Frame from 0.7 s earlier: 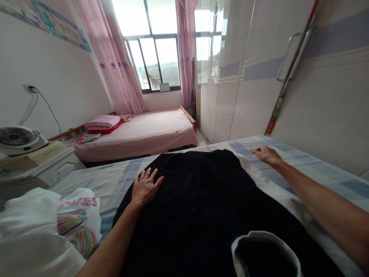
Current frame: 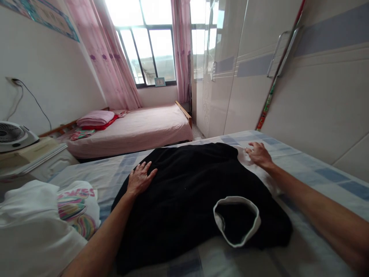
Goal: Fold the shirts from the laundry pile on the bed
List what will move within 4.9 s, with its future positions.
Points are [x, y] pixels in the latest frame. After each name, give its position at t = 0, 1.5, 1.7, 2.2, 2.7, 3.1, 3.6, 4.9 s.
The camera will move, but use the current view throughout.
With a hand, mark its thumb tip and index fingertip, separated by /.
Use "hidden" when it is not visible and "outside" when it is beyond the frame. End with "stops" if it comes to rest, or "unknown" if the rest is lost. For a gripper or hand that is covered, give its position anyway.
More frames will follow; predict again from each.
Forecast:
black polo shirt with white trim: [199, 200] [207, 218] [202, 209] [198, 177] [201, 178] [197, 186] [202, 190] [200, 187]
left hand: [154, 170]/[149, 163] outside/[131, 269] [121, 238]/[134, 228] unknown
right hand: [246, 148]/[248, 145] outside/[307, 271] [292, 220]/[276, 217] [270, 202]/[269, 184] [299, 179]/[284, 171] [275, 188]/[272, 184] [292, 200]/[291, 208] [219, 222]/[210, 195]

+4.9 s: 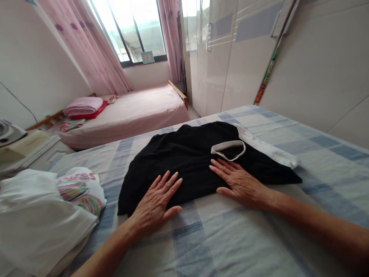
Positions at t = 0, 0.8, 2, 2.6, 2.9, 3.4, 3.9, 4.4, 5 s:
left hand: [182, 211]/[185, 182] [152, 138]/[153, 140] [179, 177]/[182, 164] [232, 213]/[232, 187] [243, 216]/[243, 187] [244, 218]/[243, 187] [216, 160]/[219, 153] [210, 152]/[212, 153] [215, 155]/[216, 150]
right hand: [217, 192]/[208, 170] [224, 124]/[225, 123] [251, 147]/[246, 143] [253, 153]/[256, 161] [243, 149]/[242, 152] [248, 149]/[243, 148] [249, 158]/[244, 158] [237, 146]/[229, 137] [239, 144]/[236, 135]

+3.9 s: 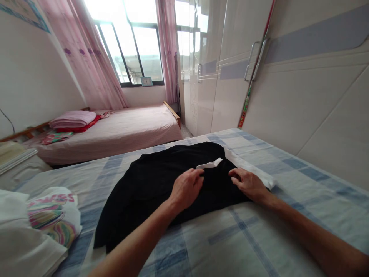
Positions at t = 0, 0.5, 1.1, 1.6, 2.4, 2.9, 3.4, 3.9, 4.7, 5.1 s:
black polo shirt with white trim: [179, 185] [180, 182] [180, 185] [180, 183] [181, 184] [180, 190] [182, 193] [178, 194] [183, 189] [187, 189]
left hand: [202, 179]/[205, 172] [198, 171]/[199, 172] [203, 174]/[204, 169] [202, 187]/[208, 187] [201, 185]/[203, 181] [220, 212]/[223, 191] [220, 212]/[223, 190] [221, 211]/[223, 189] [164, 167]/[162, 160] [143, 160]/[148, 151]
right hand: [233, 177]/[229, 176] [222, 165]/[215, 156] [223, 163]/[221, 155] [239, 182]/[234, 182] [230, 171]/[230, 172] [238, 154]/[239, 156] [219, 144]/[220, 146] [200, 144]/[199, 144] [198, 164]/[194, 156] [213, 147]/[207, 143]

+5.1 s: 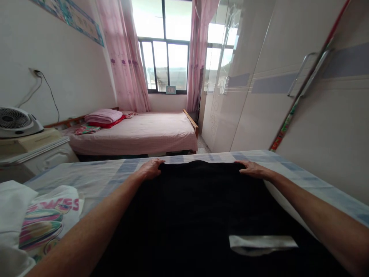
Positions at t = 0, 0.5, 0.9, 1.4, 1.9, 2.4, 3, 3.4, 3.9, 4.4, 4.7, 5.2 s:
black polo shirt with white trim: [205, 219] [208, 224] [210, 234] [211, 232] [213, 238] [203, 234] [191, 224] [193, 223] [193, 223] [195, 220] [195, 220] [191, 216]
left hand: [159, 170]/[166, 160] [153, 170]/[158, 170] [161, 183]/[161, 186] [174, 186]/[173, 188] [169, 231]/[186, 208] [151, 186]/[151, 182] [130, 177]/[133, 175] [155, 185]/[153, 187] [149, 189]/[149, 193] [141, 186]/[141, 188] [139, 185]/[127, 197] [130, 178]/[131, 180]
right hand: [243, 171]/[234, 163] [270, 180]/[260, 171] [265, 180]/[257, 179] [248, 171]/[241, 166] outside [265, 194]/[259, 182] [256, 168]/[252, 160] [251, 179]/[251, 177] [255, 176]/[252, 174] [253, 174]/[250, 169] [252, 170]/[250, 162] [246, 167]/[240, 165]

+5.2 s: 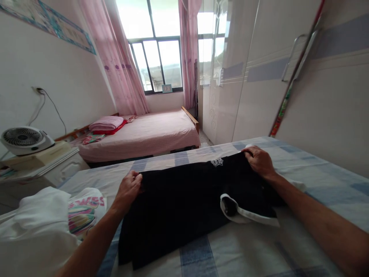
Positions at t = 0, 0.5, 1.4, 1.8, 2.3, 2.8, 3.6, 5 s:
left hand: [142, 175]/[143, 177] [152, 180]/[148, 170] [162, 192]/[159, 184] [153, 199]/[158, 187] [225, 187]/[213, 159] [214, 173]/[202, 161] [165, 177]/[163, 177] [166, 194]/[164, 180]
right hand: [245, 154]/[239, 153] [241, 156]/[234, 154] [241, 155]/[244, 148] [265, 214]/[247, 189] [238, 149]/[235, 154] [236, 166]/[232, 157] [237, 155]/[234, 151] [240, 164]/[237, 157]

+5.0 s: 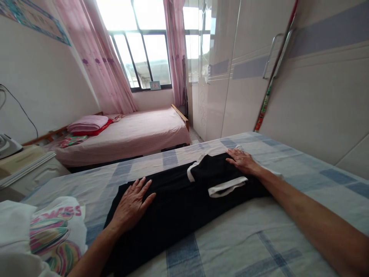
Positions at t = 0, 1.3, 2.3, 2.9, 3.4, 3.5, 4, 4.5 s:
left hand: [153, 195]/[151, 181] [140, 198]/[144, 199] [197, 188]/[199, 172] [162, 175]/[163, 173] [141, 188]/[142, 188] [140, 186]/[142, 188] [136, 179]/[136, 179] [161, 188]/[157, 176]
right hand: [227, 159]/[225, 153] [244, 160]/[238, 161] [224, 154]/[221, 148] [227, 157]/[227, 151] stops

